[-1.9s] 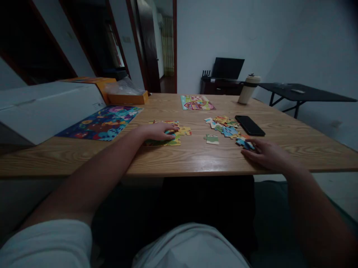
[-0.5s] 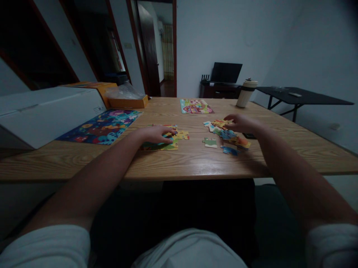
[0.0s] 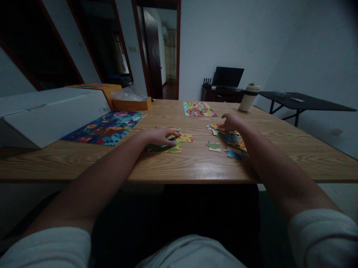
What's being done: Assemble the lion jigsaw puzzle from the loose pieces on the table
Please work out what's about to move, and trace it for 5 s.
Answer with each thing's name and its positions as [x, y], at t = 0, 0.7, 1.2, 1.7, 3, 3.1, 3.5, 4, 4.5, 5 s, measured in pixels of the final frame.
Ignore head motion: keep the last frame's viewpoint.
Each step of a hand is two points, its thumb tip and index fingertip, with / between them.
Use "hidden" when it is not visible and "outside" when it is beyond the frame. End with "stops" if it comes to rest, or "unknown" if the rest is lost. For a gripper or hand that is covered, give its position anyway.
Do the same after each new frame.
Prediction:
yellow puzzle piece with red leaves: hidden [215, 126] [204, 132] stops
yellow and green puzzle piece: hidden hidden hidden hidden [218, 125] [217, 124] [215, 123] [193, 137] [187, 145] [187, 145]
right hand: [218, 127]/[221, 119] [213, 128]/[215, 125] [214, 123]/[213, 115] [220, 131]/[221, 122] [215, 130]/[217, 122] [215, 129]/[217, 122] [218, 125]/[217, 117] [198, 134]/[193, 130] [191, 144]/[188, 141] [190, 146]/[187, 142]

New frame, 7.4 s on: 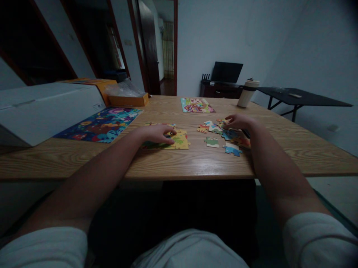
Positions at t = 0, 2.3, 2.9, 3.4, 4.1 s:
yellow puzzle piece with red leaves: [202, 129] [202, 129] [199, 132] [191, 142] [192, 144]
right hand: [224, 128]/[226, 120] [222, 125]/[225, 122] [199, 135]/[196, 127] [194, 148]/[187, 140] [192, 150]/[188, 144]

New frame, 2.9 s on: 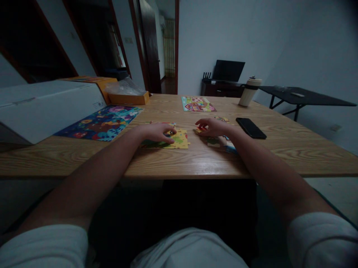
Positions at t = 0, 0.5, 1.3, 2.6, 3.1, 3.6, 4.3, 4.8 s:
yellow puzzle piece with red leaves: [200, 131] [191, 141] stops
lion face puzzle piece: hidden hidden hidden hidden [226, 123] [224, 123] [190, 132] [189, 134]
left hand: [174, 143]/[176, 133] [174, 143]/[176, 133] [175, 143]/[177, 133] [173, 142]/[175, 132] [172, 141]/[174, 132] [172, 141]/[175, 132] [173, 141]/[174, 132] [183, 141]/[185, 131]
right hand: [200, 134]/[196, 126] [194, 147]/[187, 139] [192, 149]/[189, 143] [228, 112]/[229, 111] [224, 127]/[227, 126] [224, 123]/[226, 114] [193, 126]/[193, 123] [193, 132]/[192, 131]

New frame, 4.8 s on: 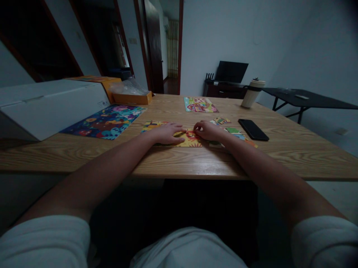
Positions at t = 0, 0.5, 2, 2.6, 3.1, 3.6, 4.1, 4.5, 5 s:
orange lion body puzzle piece: hidden hidden [249, 144] [207, 142] [201, 141] stops
left hand: [185, 141]/[187, 131] [185, 141]/[186, 133] [180, 142]/[183, 133] [178, 141]/[181, 132] [177, 141]/[180, 132] stops
right hand: [195, 132]/[194, 132] [193, 133]/[193, 132] [250, 152]/[251, 145] [217, 149]/[208, 138] [201, 147]/[193, 141] [200, 148]/[192, 145] [225, 130]/[222, 120] [235, 131]/[234, 126] [230, 134]/[232, 129]

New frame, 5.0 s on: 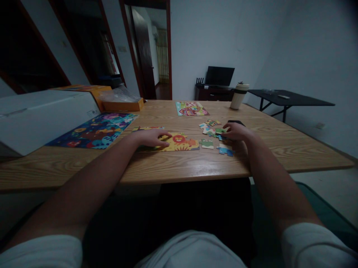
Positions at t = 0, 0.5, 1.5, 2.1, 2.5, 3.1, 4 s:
green puzzle piece: [222, 131] [219, 125] [218, 128] [220, 136] [235, 146] stops
left hand: [170, 146]/[171, 137] [170, 146]/[172, 137] [169, 146]/[171, 137] [169, 146]/[171, 137] [169, 146]/[171, 136] [170, 146]/[172, 137] [146, 132]/[146, 127]
right hand: [222, 135]/[223, 130] [220, 129]/[220, 121] [220, 124]/[218, 116] [224, 139]/[217, 134] [233, 144]/[232, 145] [205, 137]/[201, 134] [211, 134]/[213, 130]

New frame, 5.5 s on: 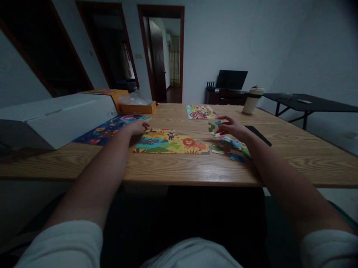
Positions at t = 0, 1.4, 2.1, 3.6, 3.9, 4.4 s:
pale blue and white puzzle piece: [214, 127] [178, 127] [153, 129] [177, 132] [185, 138] [187, 139]
left hand: [144, 131]/[150, 129] [176, 129]/[179, 121] [149, 129]/[151, 127] [176, 134]/[175, 128] [182, 141]/[184, 133] [184, 144]/[185, 138]
right hand: [219, 127]/[217, 120] [179, 125]/[177, 118] [179, 148]/[179, 148] [191, 130]/[189, 128] [189, 136]/[187, 131] [224, 122]/[225, 120]

